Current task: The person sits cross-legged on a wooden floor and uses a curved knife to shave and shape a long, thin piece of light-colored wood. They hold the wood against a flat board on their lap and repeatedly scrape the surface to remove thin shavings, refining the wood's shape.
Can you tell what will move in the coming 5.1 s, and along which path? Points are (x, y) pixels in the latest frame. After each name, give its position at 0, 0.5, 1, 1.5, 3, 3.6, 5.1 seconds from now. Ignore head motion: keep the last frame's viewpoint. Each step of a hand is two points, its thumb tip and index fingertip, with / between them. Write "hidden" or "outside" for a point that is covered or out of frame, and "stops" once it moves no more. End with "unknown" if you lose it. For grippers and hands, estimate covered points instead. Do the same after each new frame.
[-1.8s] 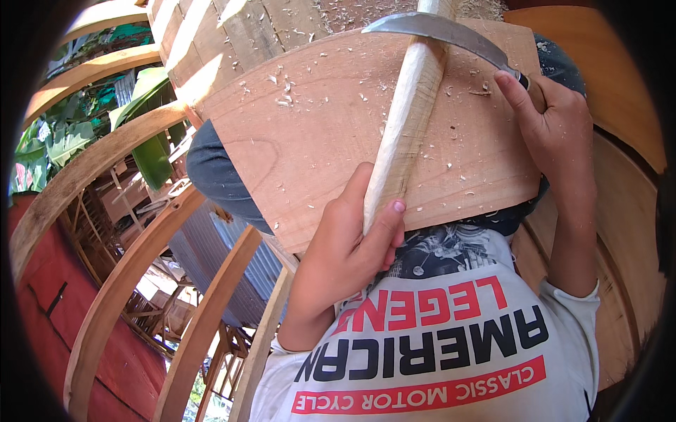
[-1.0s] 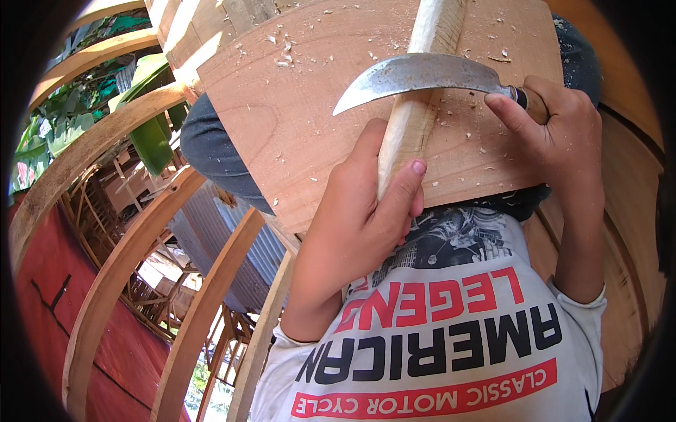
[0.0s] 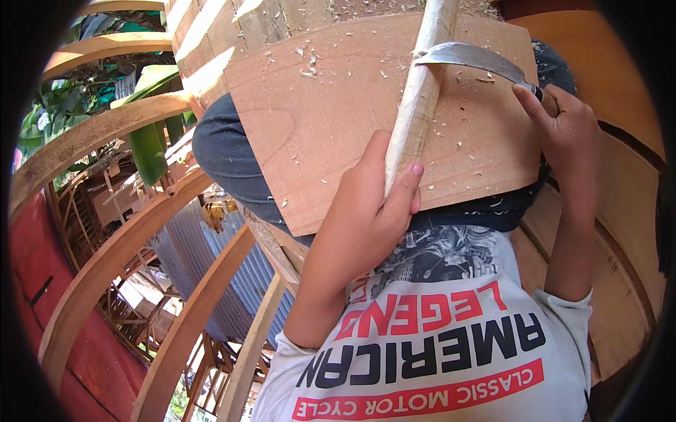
curved knife with wooden handle: (488, 61) (445, 94) (449, 97) (436, 98) (447, 71) (468, 33) (464, 27)
long light-colored piece of wood: (426, 74) (437, 60) (436, 64) (428, 68) (435, 65) (438, 68) (440, 76)
left hand: (419, 167)/(414, 141) (415, 183)/(409, 173) (414, 185)/(409, 179) (415, 180)/(409, 173) (420, 175)/(417, 154) (421, 179)/(417, 166) (421, 168)/(417, 141)
right hand: (512, 89)/(551, 120) (468, 115)/(509, 131) (478, 124)/(517, 139) (470, 121)/(509, 131) (477, 110)/(498, 106) (490, 65)/(518, 98) (473, 59)/(509, 83)

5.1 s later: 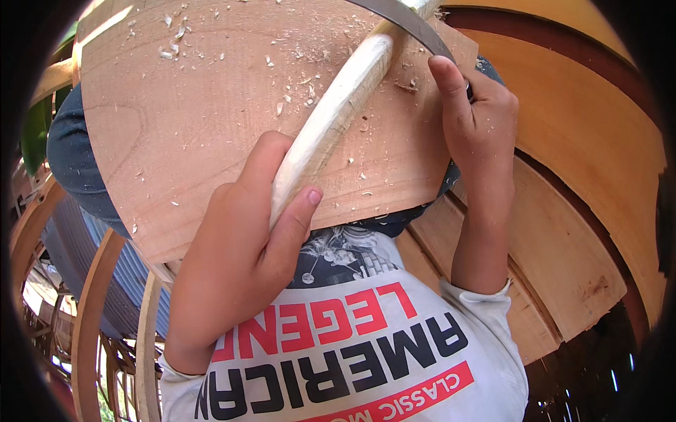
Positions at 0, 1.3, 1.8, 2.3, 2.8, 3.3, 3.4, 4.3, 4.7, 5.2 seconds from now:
curved knife with wooden handle: (417, 27) (440, 45) (421, 48) (364, 56) (479, 32) (491, 73) (493, 78) (424, 78) (523, 63) (421, 64)
long light-colored piece of wood: (359, 76) (355, 79) (355, 83) (359, 74) (366, 43) (318, 41) (320, 40) (348, 89) (361, 90) (333, 85)
left hand: (305, 191)/(305, 150) (305, 191)/(302, 146) (310, 189)/(305, 142) (316, 191)/(306, 140) (300, 207)/(268, 162) (258, 227)/(223, 215) (254, 222)/(220, 210) (257, 254)/(225, 210) (249, 266)/(220, 224) (248, 264)/(218, 219)
right hand: (412, 67)/(440, 101) (411, 74)/(435, 96) (428, 63)/(448, 96) (418, 63)/(439, 83) (476, 38)/(466, 68) (481, 53)/(472, 59) (477, 62)/(470, 66) (428, 99)/(451, 128) (512, 84)/(511, 123) (422, 107)/(456, 136)

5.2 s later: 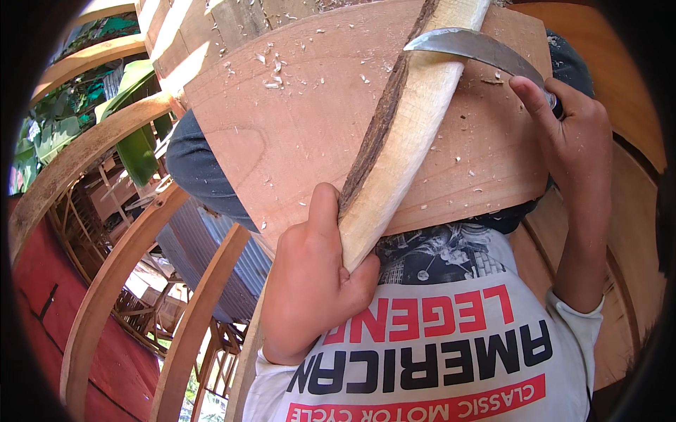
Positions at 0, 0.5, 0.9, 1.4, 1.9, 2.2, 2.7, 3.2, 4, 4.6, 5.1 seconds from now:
curved knife with wooden handle: (494, 53) (484, 58) (455, 100) (476, 77) (508, 30) (528, 14) (503, 27) (552, 31) (536, 12) (495, 20) (494, 10)
long light-colored piece of wood: (423, 90) (423, 84) (426, 79) (427, 96) (479, 53) (530, 11) (487, 23) (510, 71) (507, 49) (486, 22) (479, 27)
left hand: (365, 255)/(339, 217) (367, 250)/(340, 216) (369, 246)/(341, 210) (360, 250)/(340, 212) (391, 246)/(367, 206) (472, 311)/(455, 218) (563, 369)/(619, 348) (567, 380)/(613, 380) (530, 387)/(569, 410) (531, 329)/(594, 322) (484, 351)/(515, 394)
right hand: (506, 98)/(547, 122) (489, 105)/(529, 123) (485, 105)/(525, 114) (509, 92)/(539, 110) (455, 81)/(453, 33) (490, 54)/(459, 31) (473, 87)/(448, 43) (499, 63)/(476, 21) (497, 63)/(480, 26) (472, 74)/(463, 57) (458, 64)/(452, 52)

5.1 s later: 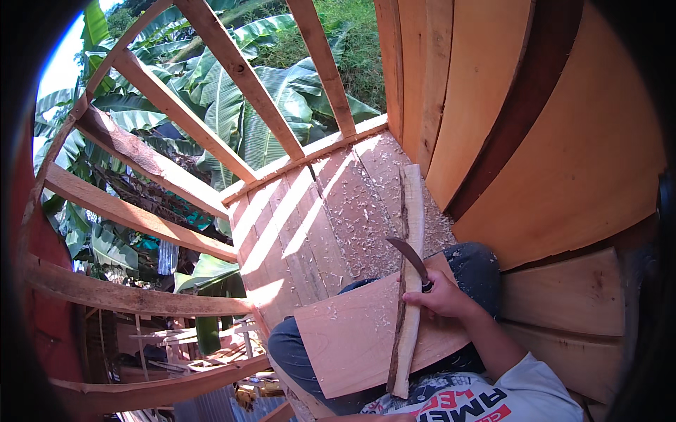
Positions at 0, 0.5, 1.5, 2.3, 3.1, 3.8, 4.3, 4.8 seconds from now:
curved knife with wooden handle: (416, 262) (421, 259) (417, 259) (434, 285) (424, 327) (443, 329) (449, 316) (448, 255)
long light-colored piece of wood: (411, 274) (415, 278) (413, 277) (426, 258) (404, 266) (421, 267) (424, 262) (407, 269)
left hand: (433, 399)/(413, 374) (425, 408)/(397, 389) (423, 395)/(393, 375) (412, 360)/(401, 336) (415, 356)/(406, 332) (425, 361)/(415, 340) (433, 356)/(421, 334) (427, 364)/(414, 342)
right hand: (402, 297)/(404, 290) (408, 294)/(410, 286) (405, 295)/(407, 287) (422, 317)/(419, 315) (422, 313)/(437, 318) (436, 304)/(452, 312) (445, 286)/(460, 295) (446, 257)/(457, 266)

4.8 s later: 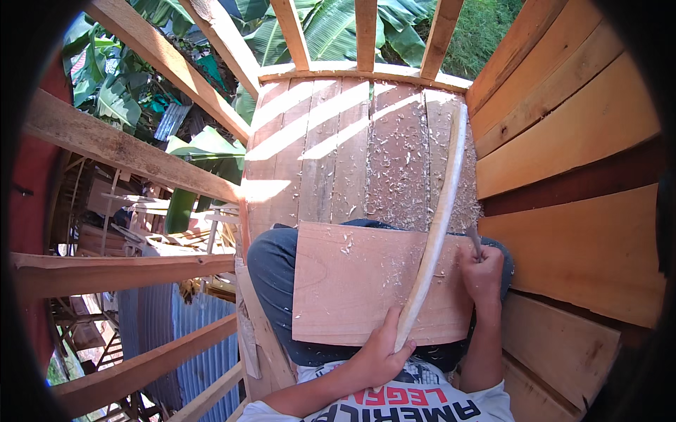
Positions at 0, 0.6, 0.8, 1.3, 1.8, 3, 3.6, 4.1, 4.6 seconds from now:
curved knife with wooden handle: (476, 243) (462, 247) (477, 243) (413, 275) (407, 289) (430, 256) (394, 284) (392, 280) (432, 241)
long light-colored piece of wood: (437, 234) (398, 214) (401, 223) (414, 244) (413, 262) (410, 260) (404, 267) stops
left hand: (410, 344)/(407, 314) (395, 311)/(390, 283) (402, 309)/(397, 286) (401, 314)/(400, 296) (390, 327)/(383, 312) (388, 327)/(387, 316) (389, 324)/(389, 314) (392, 320)/(393, 310) (399, 317)/(398, 307)
right hand: (475, 244)/(479, 258) (459, 263)/(463, 260) (469, 266)/(470, 262) (426, 292)/(431, 286) (420, 298)/(434, 305) (425, 279)/(442, 293) (425, 276)/(444, 288) (429, 270)/(449, 279) (430, 269)/(449, 276)

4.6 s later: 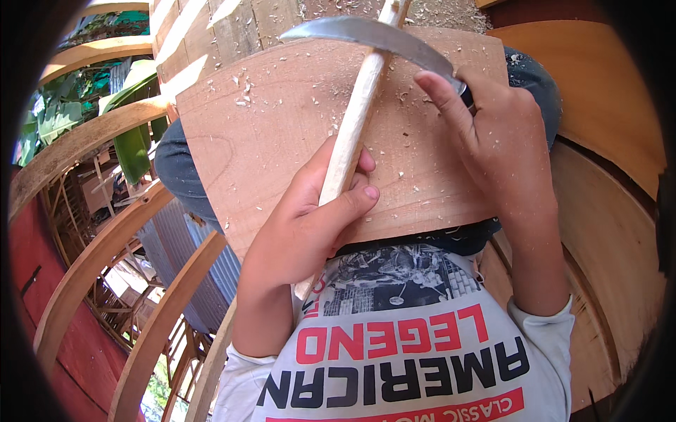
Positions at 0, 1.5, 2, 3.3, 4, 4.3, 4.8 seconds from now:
curved knife with wooden handle: (407, 45) (381, 59) outside outside outside outside hidden
long light-colored piece of wood: (362, 95) (354, 104) outside outside hidden hidden hidden
left hand: (373, 196)/(371, 174) (363, 190)/(365, 170) (422, 119)/(412, 88) outside outside outside outside
right hand: (416, 95)/(458, 106) (417, 82)/(439, 76) (524, 51)/(506, 42) outside outside outside outside

